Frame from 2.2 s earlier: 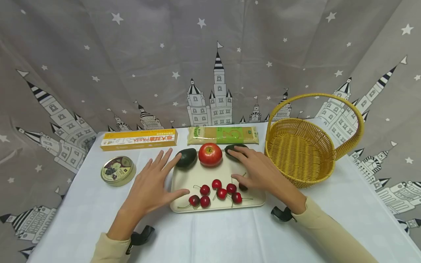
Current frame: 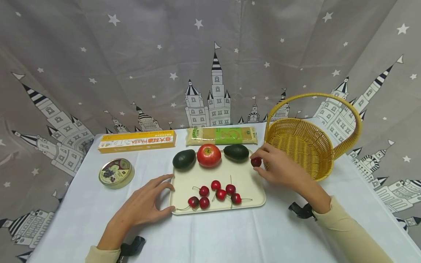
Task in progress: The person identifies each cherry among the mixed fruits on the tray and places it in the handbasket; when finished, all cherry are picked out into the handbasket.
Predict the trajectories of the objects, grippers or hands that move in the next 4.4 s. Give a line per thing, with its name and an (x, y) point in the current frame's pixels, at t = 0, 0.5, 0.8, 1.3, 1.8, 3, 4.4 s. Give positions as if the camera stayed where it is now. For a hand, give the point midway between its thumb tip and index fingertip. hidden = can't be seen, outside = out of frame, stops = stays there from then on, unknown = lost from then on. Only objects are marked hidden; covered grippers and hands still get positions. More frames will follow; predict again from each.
dark red cherry: (256, 161) (268, 153) (273, 150) (278, 149) stops
right hand: (246, 165) (257, 155) (262, 153) (267, 151) (268, 150) (269, 147) (234, 181)

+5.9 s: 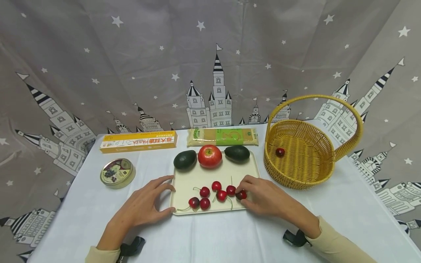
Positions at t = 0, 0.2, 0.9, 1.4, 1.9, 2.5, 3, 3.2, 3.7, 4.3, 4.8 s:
red and black cherry: (241, 194) (245, 190) (264, 165) (276, 158) (281, 157) (282, 156) (281, 154) stops
right hand: (232, 197) (235, 192) (255, 168) (267, 160) (272, 159) (273, 158) (271, 156) (270, 156) (270, 156) (264, 150) (253, 157)

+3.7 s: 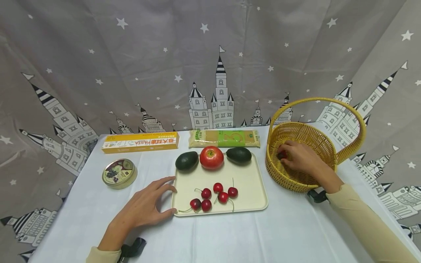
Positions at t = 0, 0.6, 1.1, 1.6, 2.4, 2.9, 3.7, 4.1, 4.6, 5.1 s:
red cherry: (233, 192) (233, 192) (233, 192) (233, 192) (233, 192) (235, 194) (248, 176) (259, 168) (270, 160) (277, 158)
right hand: (272, 157) (266, 152) (256, 159) (243, 170) (226, 192) (226, 196) (240, 180) (250, 171) (260, 162) (268, 160)

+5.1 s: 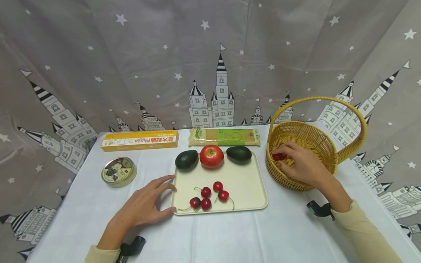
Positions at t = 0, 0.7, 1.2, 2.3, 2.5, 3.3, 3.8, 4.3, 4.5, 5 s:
right hand: (268, 159) (271, 159) (271, 158) (269, 156) (267, 153) (246, 161) (233, 171) (222, 186) (220, 191) (216, 199)

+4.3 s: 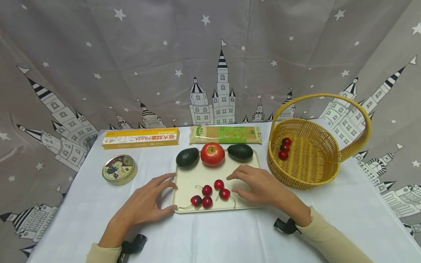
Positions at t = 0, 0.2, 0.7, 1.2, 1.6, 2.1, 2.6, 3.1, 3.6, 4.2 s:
bright red cherry: (224, 194) (224, 194) (225, 195) (228, 196) (232, 190) (244, 173) (257, 161) (273, 155) (280, 155) (282, 158)
right hand: (223, 185) (221, 189) (217, 198) (219, 199) (222, 193) (234, 177) (247, 164) (262, 159) (269, 156) (272, 159)

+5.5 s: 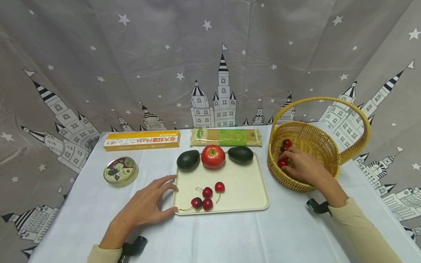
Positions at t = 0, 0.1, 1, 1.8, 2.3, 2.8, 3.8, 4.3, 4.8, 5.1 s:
bright red cherry: (220, 188) (220, 188) (220, 188) (220, 188) (220, 188) (220, 188) (225, 184) (238, 173) (255, 163) (264, 161)
right hand: (273, 165) (273, 164) (259, 154) (231, 165) (218, 179) (211, 188) (216, 187) (230, 176) (246, 166) (255, 164)

